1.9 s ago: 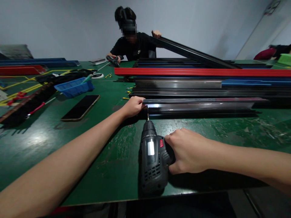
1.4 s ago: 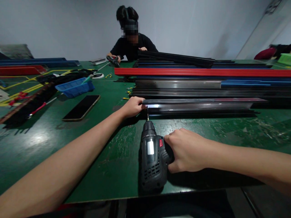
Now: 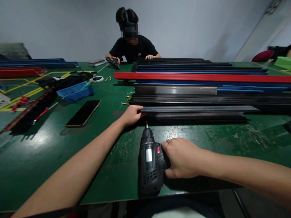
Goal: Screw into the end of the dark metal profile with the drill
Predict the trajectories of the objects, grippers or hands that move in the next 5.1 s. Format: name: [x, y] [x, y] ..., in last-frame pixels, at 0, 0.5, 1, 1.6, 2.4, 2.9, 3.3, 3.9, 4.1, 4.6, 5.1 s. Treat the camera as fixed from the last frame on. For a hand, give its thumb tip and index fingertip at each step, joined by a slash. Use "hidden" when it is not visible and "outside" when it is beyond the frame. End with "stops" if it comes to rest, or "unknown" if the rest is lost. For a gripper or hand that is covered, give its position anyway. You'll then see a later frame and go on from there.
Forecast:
black cordless drill: [154, 162] [174, 162] [176, 159] stops
dark metal profile: [195, 113] [192, 113] [187, 114] [175, 76] [165, 79] [173, 83] stops
dark metal profile: [176, 90] [176, 90] [176, 90] [176, 90] [176, 90] [169, 90] [169, 90] [172, 82] [180, 96] [186, 113] [184, 116]
right hand: [164, 173]/[165, 154] [191, 163]/[178, 137] [236, 112]/[226, 108] [227, 72]/[231, 77] [194, 82]/[202, 77] [194, 91]/[196, 83] [195, 88]/[197, 84] [212, 81]/[212, 79] [223, 91]/[223, 89] [223, 108]/[220, 107] [217, 111]/[215, 107]

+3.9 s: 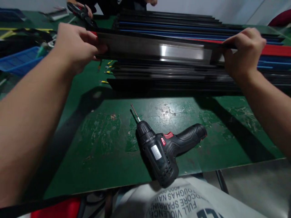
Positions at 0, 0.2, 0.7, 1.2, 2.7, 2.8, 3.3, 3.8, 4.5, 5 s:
black cordless drill: [164, 150] [164, 150] [164, 150] [164, 150] [157, 136] [158, 135] [138, 143] [137, 144] stops
dark metal profile: [166, 50] [175, 73] [182, 98] [178, 106] [182, 100] [183, 100] [182, 100] [182, 98] stops
left hand: [107, 56]/[104, 47] [117, 76]/[116, 70] [133, 94]/[128, 94] [128, 91]/[124, 97] stops
right hand: [220, 51]/[221, 48] [231, 67]/[231, 65] [224, 89]/[221, 89] [217, 93]/[215, 89] [164, 140]/[158, 124] [165, 139]/[158, 124] [148, 152]/[152, 137] [146, 161]/[154, 144] [144, 162]/[154, 143] [146, 162]/[154, 146]

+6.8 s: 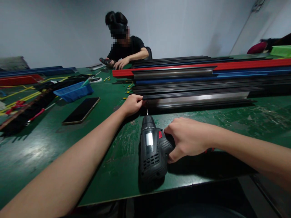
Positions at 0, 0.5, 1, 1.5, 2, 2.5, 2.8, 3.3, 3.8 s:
right hand: [168, 164]/[174, 145] [168, 163]/[174, 146] [168, 163]/[174, 146] [167, 159]/[168, 138] [160, 193]/[141, 139] [154, 192]/[141, 136] stops

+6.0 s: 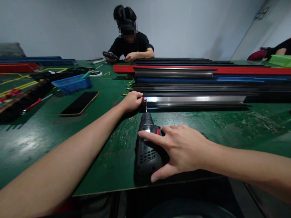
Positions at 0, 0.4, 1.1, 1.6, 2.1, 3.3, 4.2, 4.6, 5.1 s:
right hand: [149, 182]/[140, 132] [149, 183]/[140, 131] [149, 183]/[140, 132] [149, 185]/[140, 131] [150, 186]/[140, 132] [149, 184]/[140, 132] [164, 157]/[169, 142] stops

